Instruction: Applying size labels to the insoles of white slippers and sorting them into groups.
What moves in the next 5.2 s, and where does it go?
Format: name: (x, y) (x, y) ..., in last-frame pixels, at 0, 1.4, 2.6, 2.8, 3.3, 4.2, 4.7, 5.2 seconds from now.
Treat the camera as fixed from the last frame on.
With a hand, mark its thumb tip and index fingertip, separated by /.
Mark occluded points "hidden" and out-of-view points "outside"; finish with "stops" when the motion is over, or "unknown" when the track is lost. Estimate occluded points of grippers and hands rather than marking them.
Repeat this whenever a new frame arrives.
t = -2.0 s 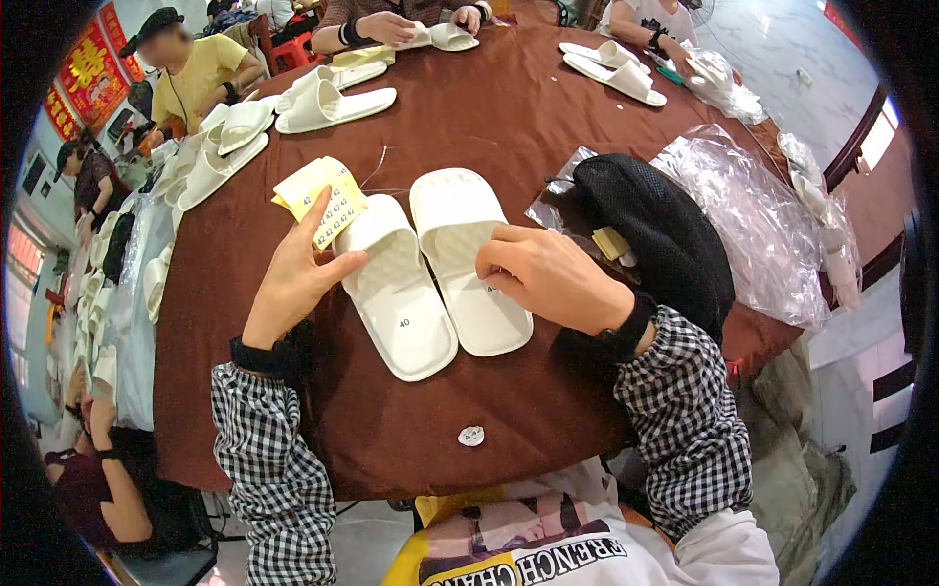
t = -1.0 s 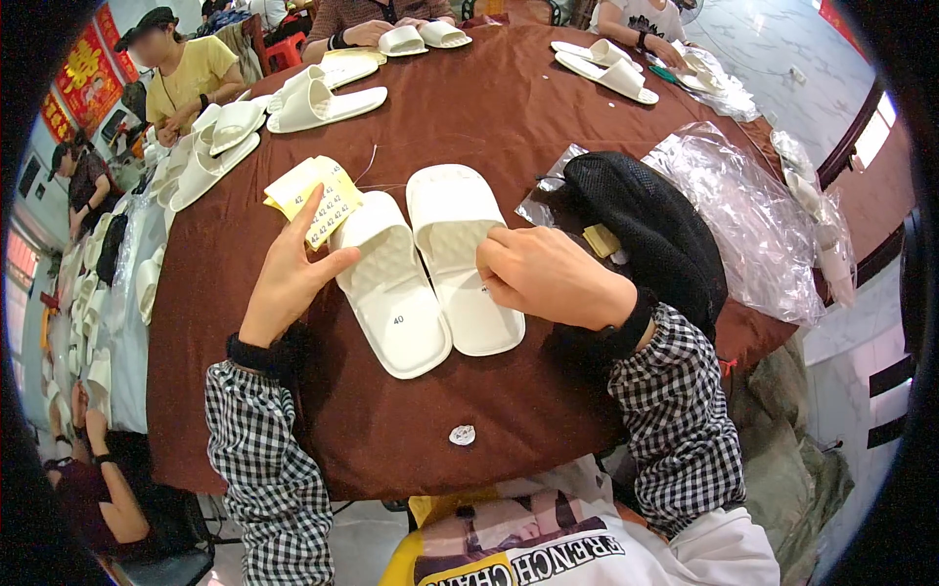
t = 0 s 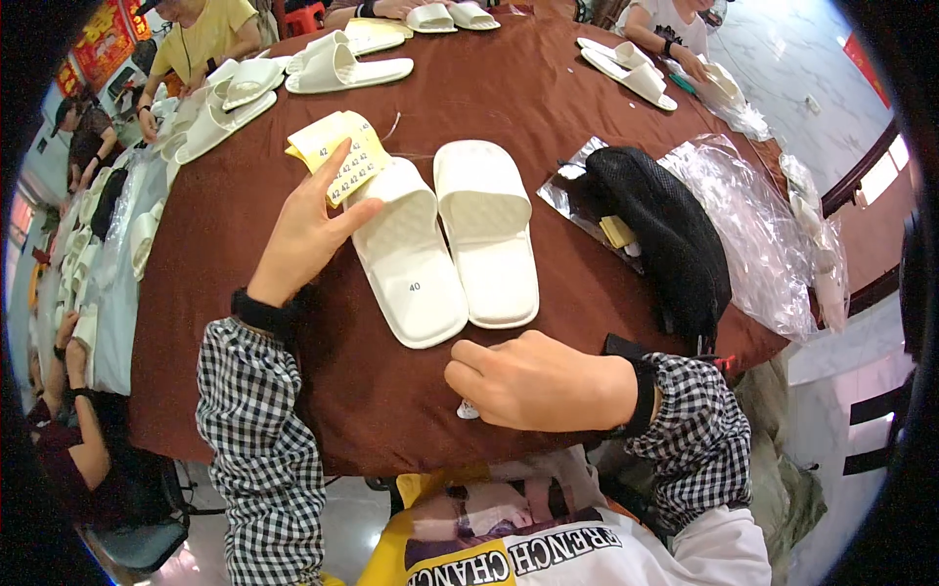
yellow size sticker sheets: (340, 152) (464, 227) (394, 165) (380, 170) (381, 173) stops
small round size 42 sticker: hidden hidden (507, 208) (492, 249) (488, 254) (488, 254) hidden hidden
left hand: (371, 201)/(349, 145) (464, 241)/(449, 189) (359, 179)/(354, 157) (346, 177)/(342, 162) unknown
right hand: (480, 404)/(484, 382) (481, 220)/(477, 189) (516, 210)/(521, 205) (503, 245)/(504, 238) (498, 249)/(500, 247) (512, 252)/(504, 242) (530, 271)/(502, 258) (532, 273)/(501, 257)

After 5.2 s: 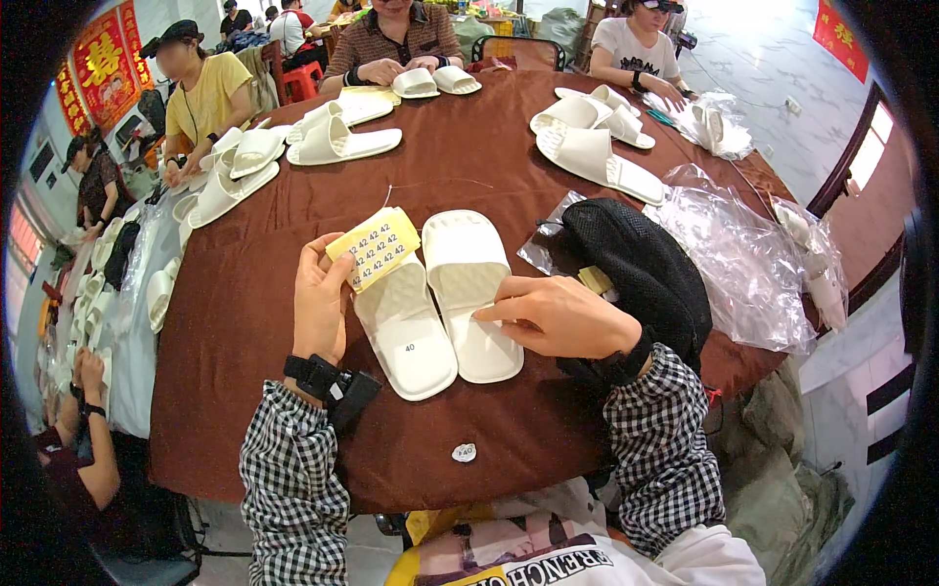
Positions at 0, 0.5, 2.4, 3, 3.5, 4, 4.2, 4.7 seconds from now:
yellow size sticker sheets: (376, 248) (374, 248) (441, 263) (373, 293) (190, 279) (203, 239) (280, 230) (287, 231)
white slipper: (403, 319) (403, 319) (349, 298) (256, 303) (143, 339) hidden hidden hidden
white slipper: (471, 296) (471, 296) (424, 289) (326, 279) (162, 298) hidden hidden hidden
white slipper: (599, 164) (599, 164) (599, 164) (571, 156) (529, 139) (354, 346) (354, 346) (343, 343)
white slipper: (565, 119) (565, 119) (565, 119) (565, 119) (500, 139) (360, 234) (360, 234) (388, 268)
left hand: (350, 253)/(343, 237) (350, 254)/(342, 235) (461, 371)/(446, 288) (367, 357)/(368, 315) (195, 317)/(193, 294) (229, 273)/(220, 247) (327, 295)/(288, 244) (338, 294)/(298, 243)
right hand: (512, 327)/(482, 315) (512, 334)/(478, 319) (517, 253)/(508, 247) (579, 166)/(578, 159) (554, 113)/(542, 113) (403, 305)/(383, 288) (432, 221)/(422, 206) (451, 338)/(439, 263)

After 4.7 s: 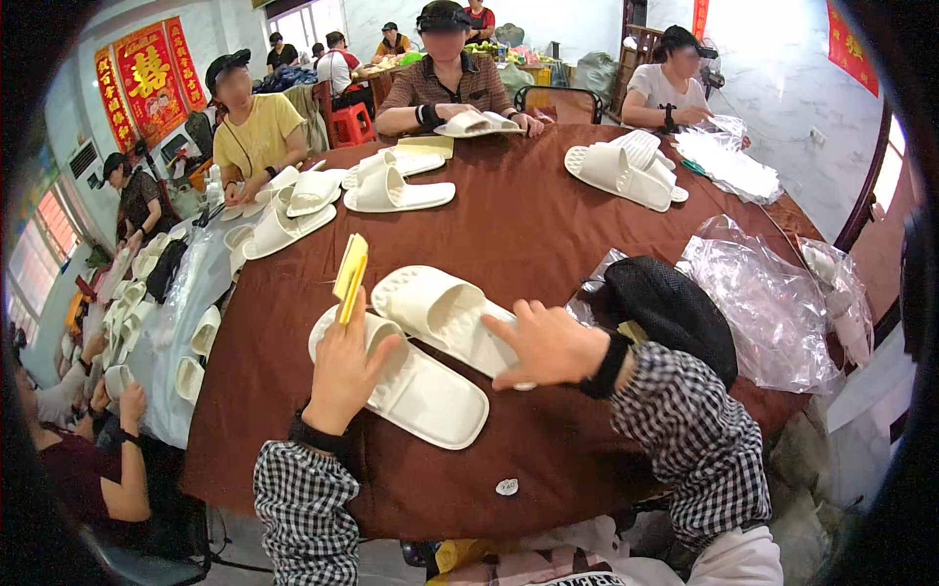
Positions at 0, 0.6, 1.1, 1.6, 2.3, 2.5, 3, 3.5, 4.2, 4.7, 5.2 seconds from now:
yellow size sticker sheets: (351, 277) (435, 250) (460, 311) (470, 323) (467, 328) (469, 328) (473, 329) (477, 330) (412, 290) (415, 291) (420, 293)
white slipper: (402, 385) (464, 379) stops
white slipper: (452, 321) (521, 331) stops
small round size 45 sticker: hidden hidden hidden (511, 312) (513, 317) (513, 318) (517, 317) (521, 314) (475, 388) stops
left hand: (397, 340)/(359, 289) (443, 302)/(440, 266) (443, 337)/(457, 319) (450, 347)/(454, 299) (446, 349)/(457, 312) (448, 349)/(457, 313) (449, 347)/(459, 310) (449, 349)/(456, 309) (395, 307)/(390, 274) (402, 310)/(398, 274) (404, 311)/(401, 274)
right hand: (499, 386)/(491, 315) (541, 383)/(547, 336) (520, 301)/(517, 271) (516, 329)/(510, 297) (526, 321)/(527, 308) (525, 323)/(526, 312) (528, 323)/(531, 313) (529, 322)/(532, 314) (482, 385)/(484, 379) (478, 383)/(480, 376) (473, 382)/(473, 373)

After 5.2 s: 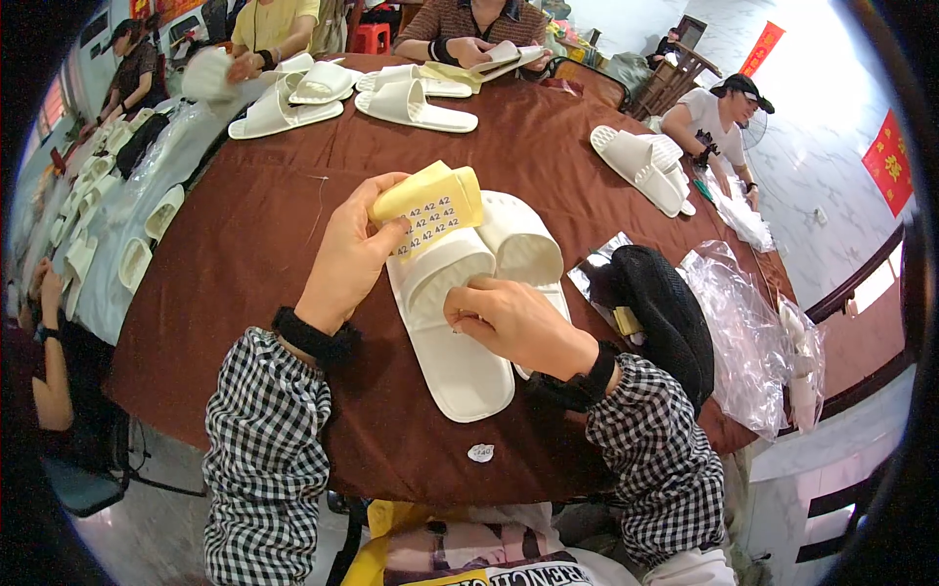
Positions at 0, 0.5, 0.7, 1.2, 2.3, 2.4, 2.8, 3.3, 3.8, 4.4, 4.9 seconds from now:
yellow size sticker sheets: (430, 209) (430, 207) (425, 209) (421, 206) (388, 201) (388, 193) (403, 186) (448, 238) (359, 188) (418, 233) (341, 208)
white slipper: (450, 318) (450, 318) (450, 318) (450, 318) (450, 318) (450, 318) (450, 318) (442, 302) (364, 259) (356, 259) (274, 240)
white slipper: (525, 264) (525, 264) (525, 264) (525, 264) (525, 264) (525, 264) (525, 264) (508, 288) (422, 283) (461, 255) (390, 229)
left hand: (407, 224)/(414, 184) (407, 225)/(412, 185) (404, 227)/(409, 185) (402, 229)/(405, 185) (373, 219)/(393, 196) (377, 215)/(397, 193) (391, 225)/(412, 193) (451, 334)/(454, 243) (376, 309)/(378, 202) (445, 327)/(437, 242) (371, 296)/(359, 215)
right hand: (460, 323)/(463, 314) (491, 350)/(468, 327) (489, 358)/(465, 332) (486, 361)/(460, 327) (472, 363)/(453, 334) (473, 362)/(454, 332) (555, 268)/(551, 251) (525, 301)/(521, 277) (457, 363)/(442, 332) (495, 324)/(486, 315) (506, 333)/(496, 316)

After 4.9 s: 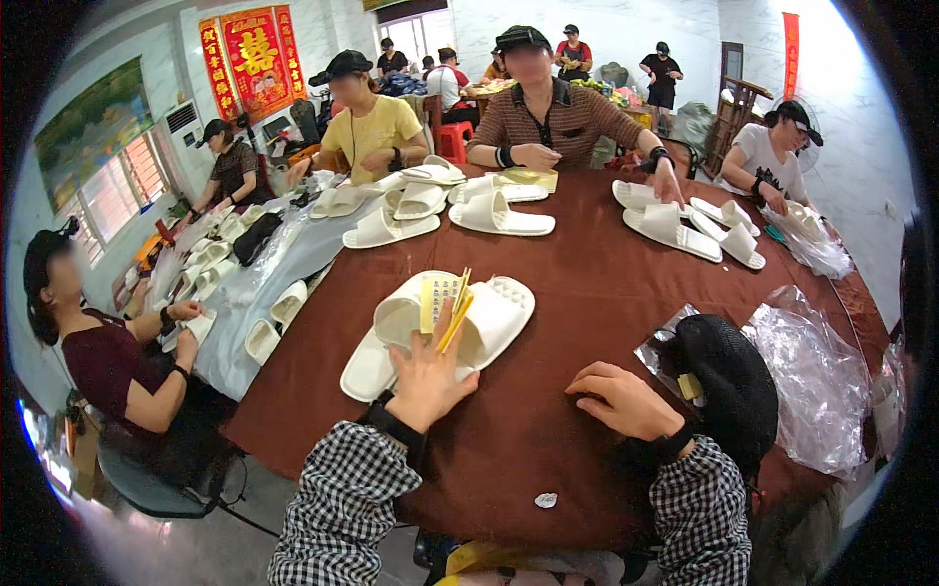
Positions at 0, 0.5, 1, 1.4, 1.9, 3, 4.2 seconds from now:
yellow size sticker sheets: (446, 309) (314, 281) (301, 274) (504, 296) (527, 346) (491, 290) (566, 253)
white slipper: (392, 334) (286, 320) (288, 312) (280, 308) stops
white slipper: (486, 325) (354, 284) (324, 288) stops
white slipper: (731, 240) (731, 240) (731, 240) (731, 240) (727, 238) (645, 233) (653, 408)
white slipper: (726, 215) (726, 215) (726, 215) (726, 215) (726, 215) (684, 255) (577, 335)
left hand: (472, 380)/(460, 314) (353, 316)/(329, 277) (319, 314)/(308, 271) (491, 326)/(504, 307) (509, 356)/(525, 352) (480, 300)/(494, 291) (554, 311)/(576, 268)
right hand: (582, 406)/(575, 393) (582, 413)/(574, 394) (584, 417)/(575, 396) (704, 250)/(698, 245) (748, 224)/(746, 225) (682, 215)/(675, 221) (668, 354)/(683, 357)

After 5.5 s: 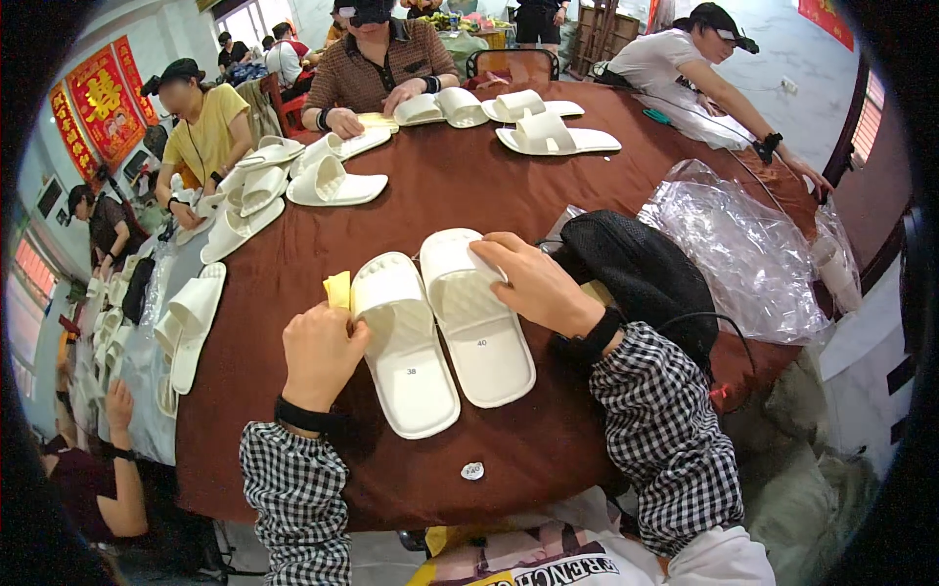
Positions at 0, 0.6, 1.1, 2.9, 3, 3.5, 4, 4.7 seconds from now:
yellow size sticker sheets: (339, 290) (339, 291) (342, 289) (321, 280) (335, 279) (407, 294) (439, 301) (439, 312)
small round size 38 sticker: (411, 372) (411, 372) (411, 372) (478, 468) (472, 468) hidden hidden hidden
left hand: (361, 324)/(345, 331) (363, 321)/(346, 333) (368, 319)/(353, 330) (349, 309)/(336, 323) (354, 313)/(337, 321) (415, 338)/(407, 285) (436, 360)/(418, 270) (431, 338)/(426, 295)
right hand: (502, 283)/(480, 246) (492, 327)/(488, 321) (469, 359)/(445, 349) (493, 461)/(486, 442) (481, 458)/(470, 438) (473, 303)/(466, 271) (471, 326)/(448, 274) (468, 325)/(453, 289)

